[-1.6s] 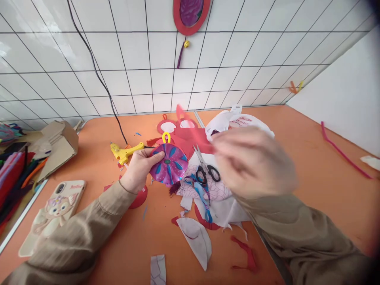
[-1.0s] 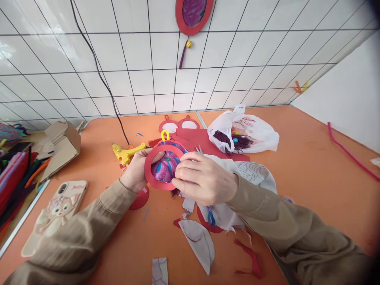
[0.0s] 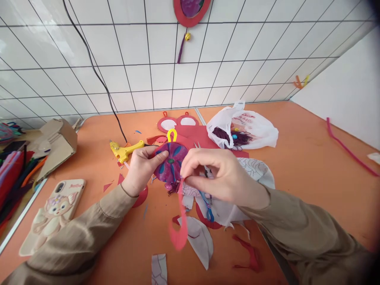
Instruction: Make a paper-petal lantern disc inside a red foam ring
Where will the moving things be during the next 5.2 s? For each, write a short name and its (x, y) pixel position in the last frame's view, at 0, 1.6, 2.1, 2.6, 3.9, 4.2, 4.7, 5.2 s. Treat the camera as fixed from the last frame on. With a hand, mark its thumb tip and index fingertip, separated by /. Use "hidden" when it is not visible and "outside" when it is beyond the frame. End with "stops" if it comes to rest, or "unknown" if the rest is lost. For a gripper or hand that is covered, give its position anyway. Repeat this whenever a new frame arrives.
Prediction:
purple disc with blue petals: (171, 162) (179, 167) (181, 168) (180, 167) (180, 170) (180, 170) (179, 169) (164, 157)
red foam ring: (180, 218) (180, 168) (182, 168) (181, 166) (181, 168) (180, 168) (178, 167) (165, 156)
red backing disc with yellow loop and tassel: (171, 162) (179, 164) (181, 166) (180, 165) (181, 167) (180, 167) (179, 165) (165, 156)
left hand: (174, 153)/(170, 159) (182, 159)/(178, 163) (182, 159)/(178, 164) (173, 148)/(168, 167) unknown
right hand: (184, 172)/(186, 180) (187, 149)/(191, 149) (188, 149)/(190, 149) (188, 149)/(191, 149) (182, 152)/(185, 156) (183, 151)/(186, 156) (182, 155)/(184, 159) (174, 159)/(184, 162)

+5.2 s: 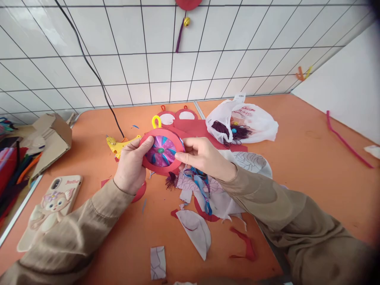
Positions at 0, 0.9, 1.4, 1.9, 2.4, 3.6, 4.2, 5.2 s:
purple disc with blue petals: (161, 151) (165, 149) (167, 146) (170, 143) (173, 143) (166, 145) stops
red foam ring: (163, 150) (165, 150) (168, 147) (171, 144) (176, 145) (166, 146) stops
left hand: (157, 135)/(154, 143) (145, 129)/(157, 137) (136, 131)/(161, 134) (151, 143)/(161, 138) (175, 151)/(173, 142) (143, 131)/(162, 135) (158, 133)/(160, 140) (153, 131)/(158, 138)
right hand: (172, 153)/(182, 157) (175, 151)/(184, 152) (176, 149)/(183, 149) (177, 146)/(184, 147) (176, 148)/(182, 152) (175, 147)/(181, 151) (177, 146)/(190, 155) (177, 151)/(181, 153)

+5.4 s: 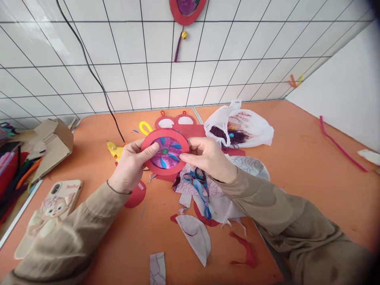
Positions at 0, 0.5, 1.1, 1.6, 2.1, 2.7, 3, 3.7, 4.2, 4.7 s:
purple disc with blue petals: (165, 152) (161, 148) (161, 150) (164, 159) (161, 153) (164, 152) (168, 149) (196, 148) (188, 159) (166, 157)
red foam ring: (165, 151) (161, 148) (162, 146) (166, 153) (163, 149) (162, 146) (162, 145) (156, 171) stops
red backing disc with yellow loop and tassel: (164, 152) (160, 150) (160, 152) (162, 160) (160, 164) (161, 165) (161, 165) (157, 171) (159, 174) (159, 174)
black-handled scissors: (199, 170) (199, 170) (199, 170) (199, 170) (199, 170) (199, 170) (199, 170) (199, 170) (202, 165) (203, 162)
left hand: (162, 143)/(163, 145) (158, 140)/(156, 141) (160, 143)/(160, 145) (166, 150)/(166, 152) (158, 146)/(162, 148) (155, 143)/(159, 146) (159, 145)/(162, 148) (157, 165)/(162, 159) (181, 163)/(182, 151) (170, 154)/(167, 152)
right hand: (177, 156)/(181, 158) (175, 161)/(174, 155) (173, 161)/(175, 164) (172, 154)/(181, 160) (171, 162)/(172, 158) (174, 162)/(176, 158) (179, 153)/(177, 150) (197, 135)/(207, 142) (183, 146)/(196, 156) (210, 164)/(215, 167)

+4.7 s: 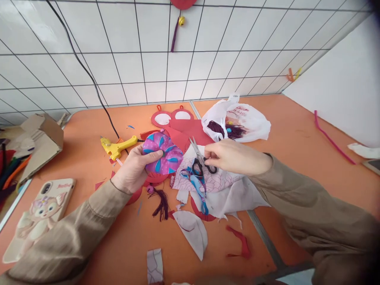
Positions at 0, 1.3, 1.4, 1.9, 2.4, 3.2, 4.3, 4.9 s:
purple disc with blue petals: (162, 154) (160, 158) (160, 158) (152, 150) (148, 148) stops
black-handled scissors: (200, 158) (205, 146) (205, 141) (185, 145) (184, 153) (183, 155) (179, 158) (179, 157)
left hand: (167, 151)/(163, 148) (169, 157)/(165, 148) (167, 156)/(164, 146) (158, 141)/(154, 144) (154, 138)/(149, 141) (152, 138)/(150, 140) (145, 139)/(147, 141) (147, 138)/(147, 140)
right hand: (207, 160)/(212, 163) (207, 156)/(195, 148) (204, 150)/(198, 144) (185, 161)/(181, 157) (188, 167)/(180, 164) (187, 171)/(180, 168) (178, 171)/(173, 170) (176, 170)/(177, 172)

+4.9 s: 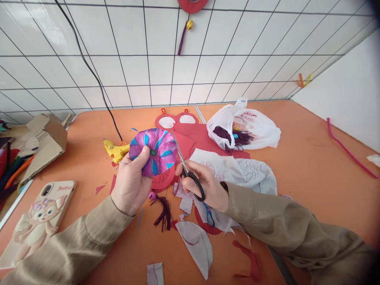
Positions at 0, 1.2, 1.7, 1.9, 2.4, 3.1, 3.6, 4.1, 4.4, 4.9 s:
purple disc with blue petals: (153, 152) (150, 150) (150, 150) (152, 151) (160, 157) (161, 159) (161, 159) (159, 158) (158, 158) (156, 158)
left hand: (151, 143)/(151, 145) (150, 141)/(149, 143) (149, 139)/(149, 140) (153, 140)/(151, 140) (162, 148)/(160, 150) (165, 149)/(161, 152) (167, 150)/(161, 154) (164, 148)/(158, 151) (164, 148)/(158, 150) (160, 148)/(160, 147)
right hand: (182, 180)/(181, 179) (180, 179)/(183, 182) (181, 183)/(182, 182) (187, 185)/(181, 181) (191, 179)/(185, 180) (193, 178)/(186, 180) (193, 178)/(186, 179) (191, 180)/(186, 180) (189, 179)/(188, 181) (187, 181)/(187, 183)

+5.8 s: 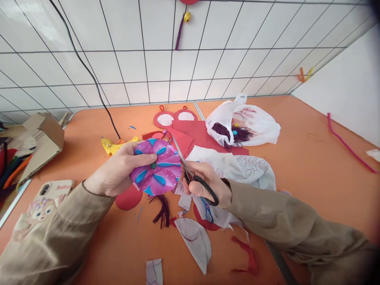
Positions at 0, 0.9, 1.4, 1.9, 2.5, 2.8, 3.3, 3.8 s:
purple disc with blue petals: (155, 166) (153, 167) (152, 166) (150, 166) (163, 179) (168, 167) (172, 178) (171, 166)
black-handled scissors: (185, 165) (183, 167) (182, 167) (183, 170) (189, 159) (196, 155) (197, 150) (201, 150)
left hand: (165, 156)/(164, 153) (163, 158)/(162, 156) (162, 157)/(159, 156) (161, 157)/(160, 155) (174, 170)/(174, 168) (172, 165)/(174, 160) (177, 175)/(181, 162) (177, 164)/(175, 163)
right hand: (188, 189)/(184, 185) (186, 190)/(183, 184) (183, 189)/(184, 185) (176, 188)/(183, 185) (174, 181)/(185, 173) (180, 170)/(188, 169) (181, 166)/(188, 161) (183, 162)/(189, 158)

